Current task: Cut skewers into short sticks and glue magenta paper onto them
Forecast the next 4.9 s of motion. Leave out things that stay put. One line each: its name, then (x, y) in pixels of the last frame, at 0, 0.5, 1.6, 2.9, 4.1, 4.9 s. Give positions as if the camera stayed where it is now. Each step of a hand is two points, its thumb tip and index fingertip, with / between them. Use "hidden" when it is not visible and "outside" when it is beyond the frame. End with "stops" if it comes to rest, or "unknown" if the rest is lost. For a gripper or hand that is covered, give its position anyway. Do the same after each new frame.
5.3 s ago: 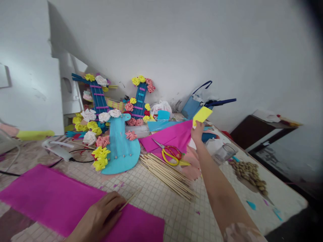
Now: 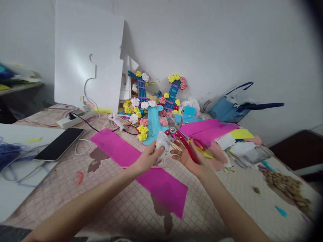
red pruning shears with white-wrapped handle: (172, 136) (166, 140) (178, 156) (163, 151) (174, 160) (172, 179)
left hand: (166, 148)/(165, 148) (159, 153)/(157, 152) (169, 172)/(169, 167) (156, 167)/(158, 170) (171, 172)/(166, 181) (167, 188)/(171, 186)
right hand: (190, 140)/(177, 139) (192, 143)/(189, 147) (204, 182)/(173, 161) (225, 162)/(228, 154) (183, 183)/(184, 182) (185, 226)/(175, 221)

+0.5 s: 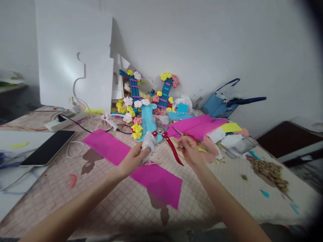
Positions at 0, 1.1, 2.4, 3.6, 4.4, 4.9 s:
red pruning shears with white-wrapped handle: (159, 136) (170, 150) (157, 147) (167, 154) (166, 173) (199, 166)
left hand: (153, 148)/(151, 149) (163, 166)/(163, 162) (150, 163)/(152, 166) (164, 165)/(160, 175) (161, 181)/(165, 179) (151, 169)/(154, 164)
right hand: (185, 137)/(181, 142) (193, 171)/(166, 156) (215, 153)/(218, 146) (176, 175)/(177, 174) (179, 214)/(170, 211) (205, 201)/(193, 192)

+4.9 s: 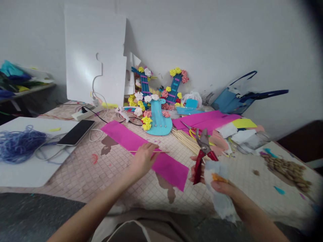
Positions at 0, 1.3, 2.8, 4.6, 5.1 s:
red pruning shears with white-wrapped handle: (205, 152) (222, 137) (225, 141) hidden hidden
wooden skewer: (153, 151) (165, 139) (198, 137) (166, 104) (166, 105)
left hand: (159, 154)/(162, 149) (165, 142)/(168, 143) (195, 142)/(195, 144) (161, 105)/(160, 103) (161, 105)/(160, 104)
right hand: (209, 181)/(198, 175) (214, 148)/(226, 136) (214, 151)/(232, 139) unknown

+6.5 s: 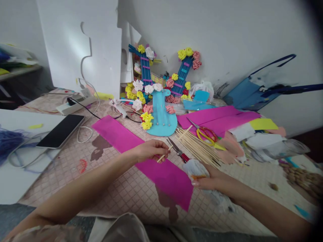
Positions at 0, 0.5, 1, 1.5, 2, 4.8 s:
wooden skewer: (172, 148) (172, 152) (172, 153) (172, 155) (177, 139) (177, 139)
short cut wooden stick: hidden hidden hidden hidden (166, 157) (164, 91)
left hand: (172, 154)/(169, 153) (172, 158)/(167, 158) (172, 160)/(168, 160) (171, 161)/(166, 164) (168, 160)/(165, 163) (160, 96)/(161, 96)
right hand: (192, 181)/(184, 170) (191, 185)/(182, 176) (192, 191)/(181, 176) (192, 185)/(190, 176) (191, 175)/(190, 172) unknown

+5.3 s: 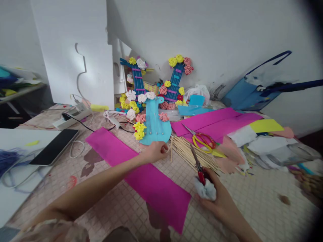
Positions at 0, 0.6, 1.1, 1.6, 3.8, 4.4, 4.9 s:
red pruning shears with white-wrapped handle: (201, 174) (202, 174) (201, 156) (187, 146) hidden (173, 169) (171, 169)
wooden skewer: (172, 149) (174, 146) (172, 156) (165, 165) (159, 157) (157, 162) (158, 162)
short cut wooden stick: (168, 151) (166, 157) (164, 163) (160, 173) (154, 161) (155, 165) (155, 166)
left hand: (164, 154)/(167, 151) (171, 155)/(172, 150) (173, 160)/(173, 162) (165, 176)/(165, 177) (156, 163)/(161, 164) (159, 166)/(161, 166) (160, 168)/(163, 168)
right hand: (198, 195)/(200, 169) (198, 194)/(200, 170) (201, 185)/(189, 165) (191, 162)/(178, 153) unknown

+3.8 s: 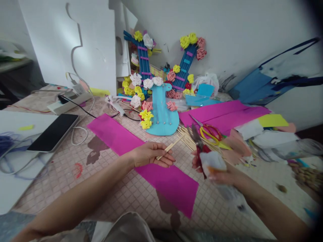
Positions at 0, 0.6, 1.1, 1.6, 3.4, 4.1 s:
red pruning shears with white-wrapped handle: hidden (186, 160) (185, 159) (184, 159) (201, 167) (199, 167)
wooden skewer: (171, 147) (169, 152) (169, 152) (169, 153) (151, 139) (153, 136)
short cut wooden stick: (166, 151) (167, 155) (167, 156) (167, 156) (148, 142) (152, 138)
left hand: (168, 153)/(172, 154) (172, 156)/(173, 156) (172, 158)/(174, 158) (172, 158)/(175, 158) (148, 143)/(149, 145) (153, 140)/(152, 141)

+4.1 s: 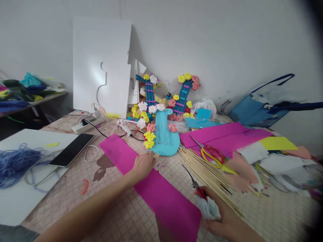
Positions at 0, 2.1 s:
red pruning shears with white-wrapped handle: (200, 192) (202, 182)
left hand: (155, 160)/(154, 160) (162, 115)/(161, 114)
right hand: (204, 221)/(196, 187) (206, 206)/(197, 182)

